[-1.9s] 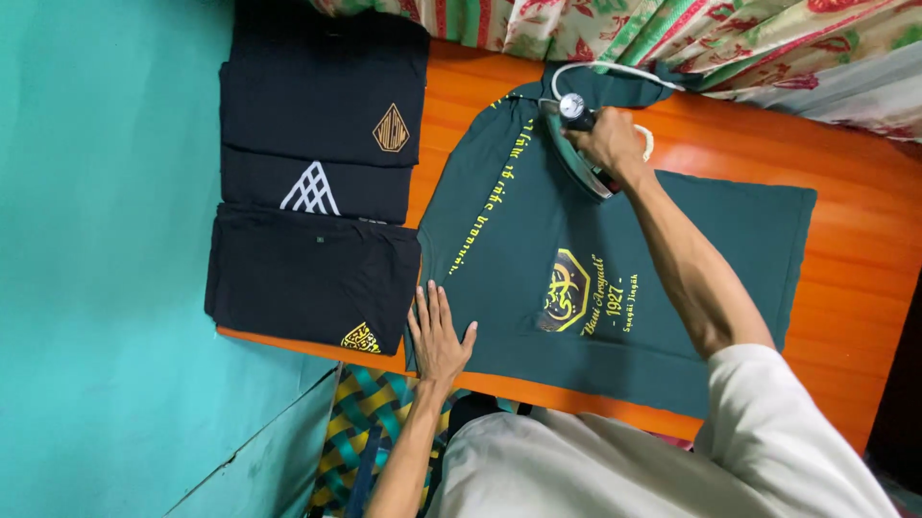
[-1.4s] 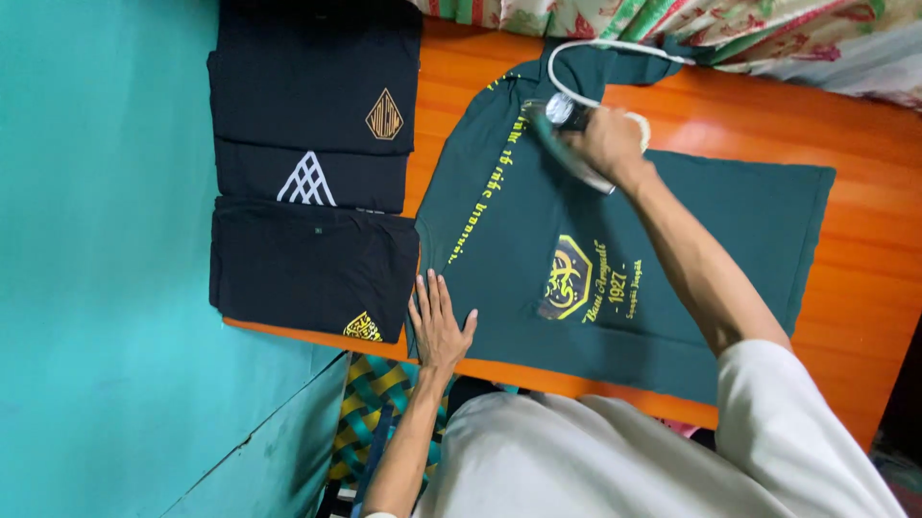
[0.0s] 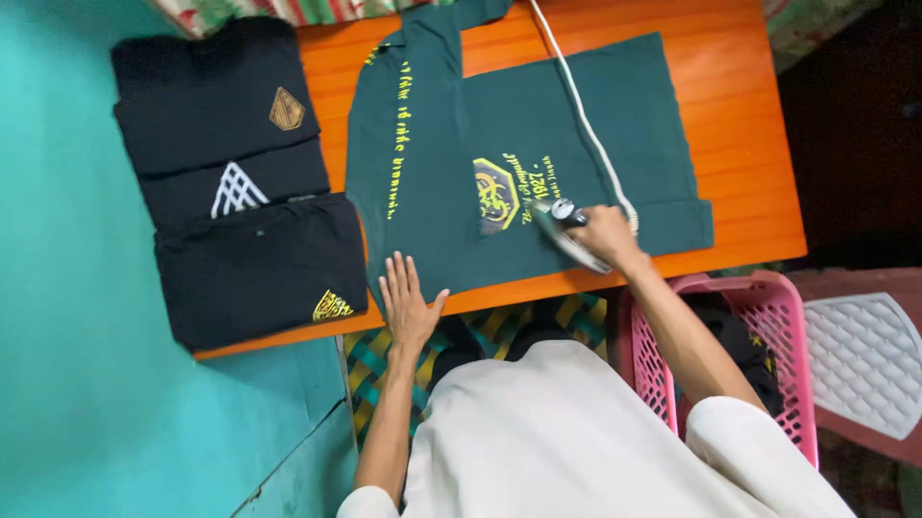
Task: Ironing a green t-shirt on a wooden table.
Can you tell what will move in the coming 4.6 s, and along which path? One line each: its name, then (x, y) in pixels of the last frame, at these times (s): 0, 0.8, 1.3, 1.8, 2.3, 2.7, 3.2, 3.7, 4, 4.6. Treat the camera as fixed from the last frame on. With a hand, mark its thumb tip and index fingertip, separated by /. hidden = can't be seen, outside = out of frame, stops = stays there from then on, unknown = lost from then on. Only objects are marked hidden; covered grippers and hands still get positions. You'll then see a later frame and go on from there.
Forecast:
corded clothes iron: (572, 233) (684, 216) (764, 69) (772, 34) (757, 66) (762, 76) (754, 90) stops
left hand: (446, 290)/(406, 255) (445, 262)/(402, 244) (582, 218)/(565, 187) (630, 213)/(610, 177) (637, 213)/(625, 178) (620, 221)/(613, 190) (554, 248)/(531, 216) (497, 262)/(472, 233) (454, 271)/(423, 250) (429, 260)/(398, 242)
right hand: (565, 228)/(578, 224) (675, 209)/(681, 203) (766, 67)/(769, 77) (769, 38)/(768, 47) (752, 78)/(752, 85) (746, 92)/(761, 87) (607, 240)/(612, 203) (548, 250)/(554, 212) (578, 237)/(583, 203) (439, 263)/(420, 235)

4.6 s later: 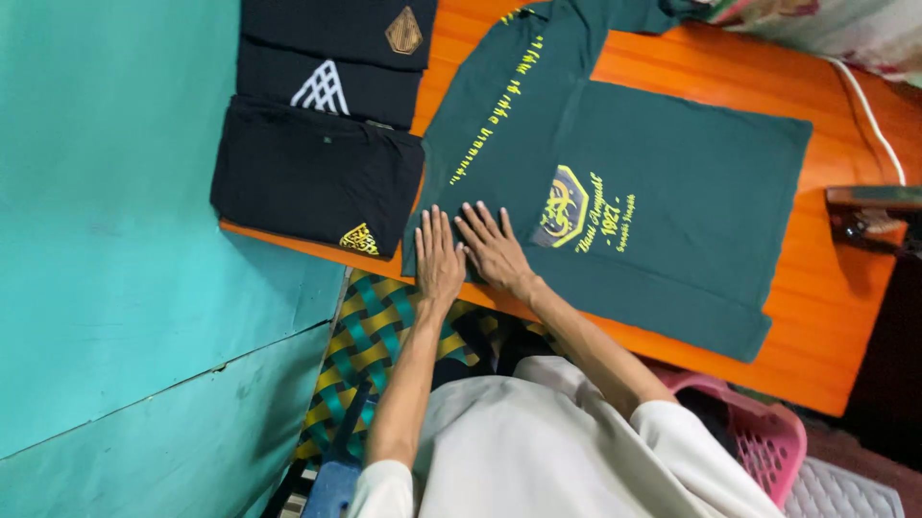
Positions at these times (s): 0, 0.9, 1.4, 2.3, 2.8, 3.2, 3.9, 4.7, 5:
left hand: (461, 241)/(441, 211) (466, 217)/(431, 184) (466, 219)/(431, 186) (451, 219)/(433, 191) (440, 241)/(434, 220) (432, 263)/(423, 242) (426, 276)/(422, 270) (458, 291)/(459, 284) (457, 281)/(456, 277)
right hand: (469, 248)/(464, 215) (514, 127)/(520, 83) (549, 56)/(541, 25) (599, 140)/(612, 133) (654, 58)/(659, 68) (764, 191)/(777, 192) (752, 271)/(760, 279) (724, 292)/(728, 293) (727, 304)/(743, 288)

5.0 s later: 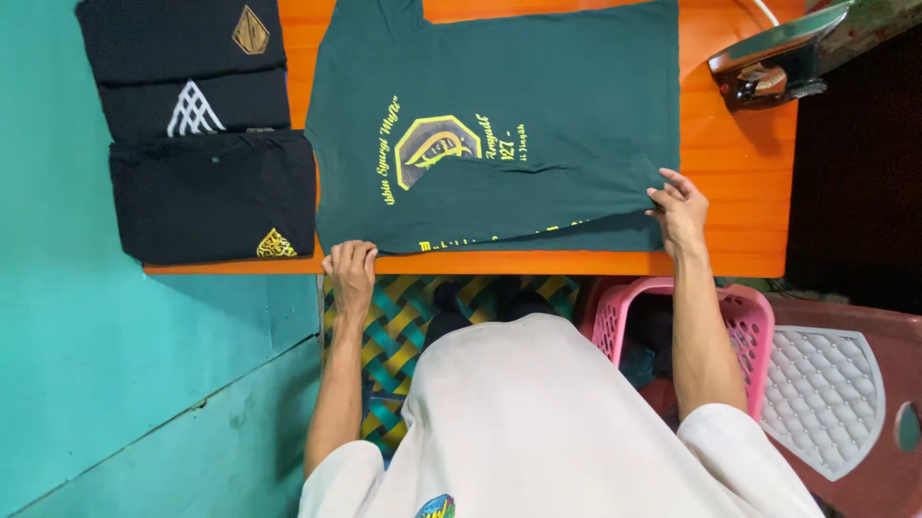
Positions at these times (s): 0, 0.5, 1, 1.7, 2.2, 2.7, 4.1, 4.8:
left hand: (375, 250)/(371, 245) (395, 251)/(394, 241) (400, 261)/(391, 240) (457, 249)/(428, 198) (455, 258)/(442, 213) (455, 256)/(454, 250) (440, 167)/(436, 163) (373, 254)/(354, 244)
right hand: (650, 192)/(663, 172) (640, 206)/(645, 187) (644, 210)/(649, 190) (652, 228)/(658, 203) (643, 239)/(655, 204) (655, 192)/(660, 191) (627, 211)/(634, 193) (445, 174)/(440, 155)

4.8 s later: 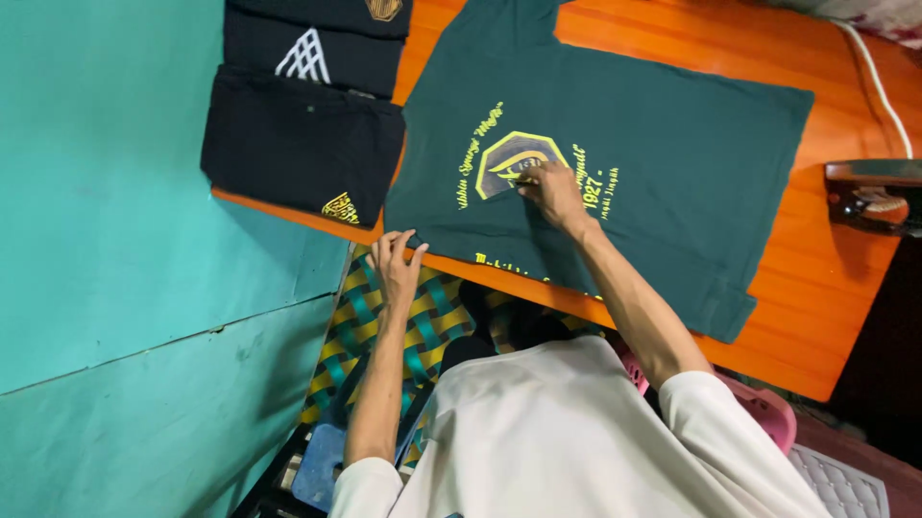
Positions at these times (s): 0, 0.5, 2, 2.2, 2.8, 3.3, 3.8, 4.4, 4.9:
left hand: (423, 248)/(409, 233) (397, 245)/(394, 235) (447, 246)/(447, 230) (454, 249)/(454, 232) (470, 251)/(466, 219) (479, 269)/(472, 225) (489, 267)/(477, 223) (493, 277)/(479, 221) (496, 279)/(478, 221)
right hand: (518, 193)/(519, 172) (523, 168)/(528, 163) (650, 273)/(660, 263) (736, 330)/(747, 332) (706, 308)/(714, 317) (712, 318)/(725, 313) (719, 329)/(731, 321) (725, 332)/(740, 322) (751, 294)/(759, 284)

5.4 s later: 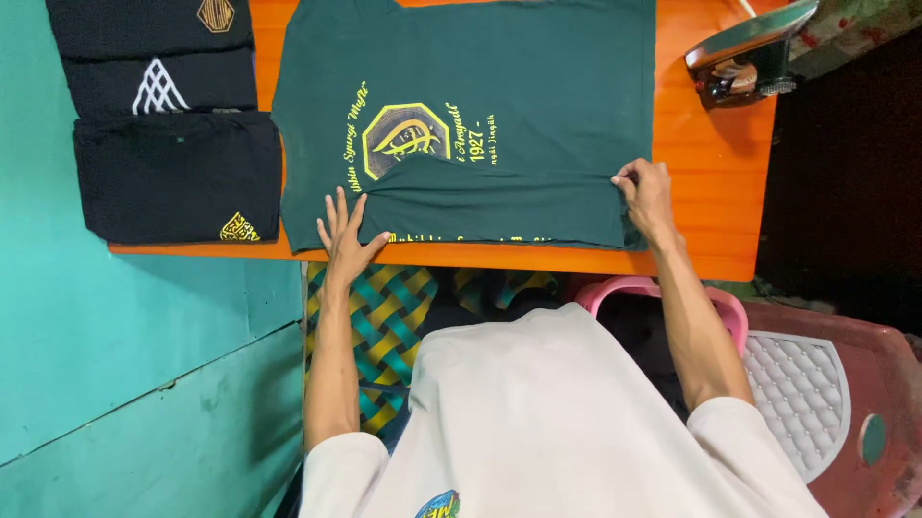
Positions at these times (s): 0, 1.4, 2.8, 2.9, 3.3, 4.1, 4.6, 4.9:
left hand: (390, 234)/(364, 194) (415, 161)/(415, 145) (466, 205)/(442, 161) (471, 210)/(445, 159) (446, 203)/(442, 181) (336, 240)/(316, 211) (360, 217)/(353, 191) (364, 218)/(343, 182)
right hand: (612, 179)/(620, 175) (623, 225)/(638, 223) (619, 180)/(629, 179) (620, 181)/(630, 182) (522, 203)/(520, 184) (369, 228)/(352, 206) (376, 191)/(362, 174) (416, 142)/(416, 131)

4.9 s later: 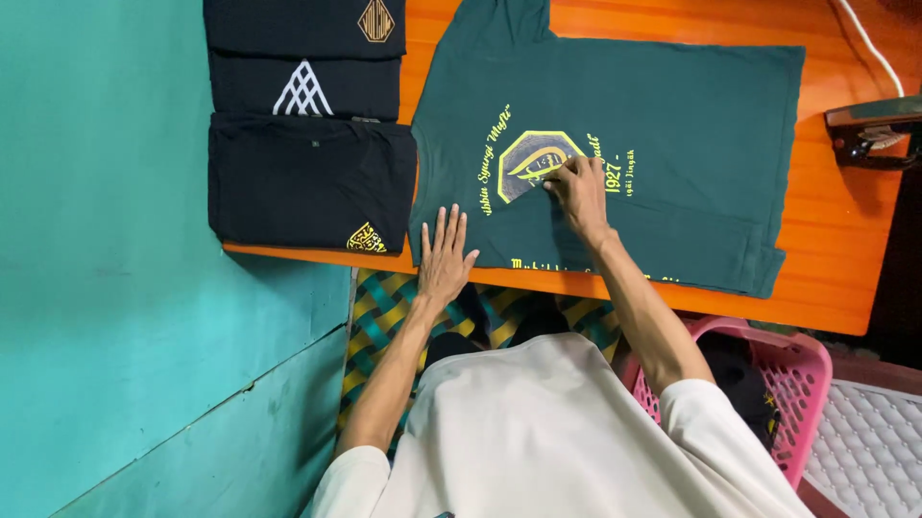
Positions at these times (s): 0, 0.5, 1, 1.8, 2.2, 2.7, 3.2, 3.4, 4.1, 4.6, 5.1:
left hand: (478, 252)/(463, 214) (478, 251)/(468, 216) (506, 237)/(509, 207) (579, 238)/(581, 200) (651, 262)/(661, 226) (568, 247)/(570, 220) (568, 287)/(572, 257) (566, 286)/(569, 258) (653, 267)/(663, 236) (608, 255)/(615, 233) (442, 263)/(425, 237)
right hand: (548, 184)/(549, 173) (547, 181)/(555, 171) (556, 232)/(568, 201) (678, 263)/(703, 232) (659, 264)/(690, 232) (748, 297)/(751, 297) (731, 291)/(735, 295) (733, 295)/(748, 295) (679, 264)/(695, 235) (635, 269)/(651, 235) (622, 255)/(654, 220)

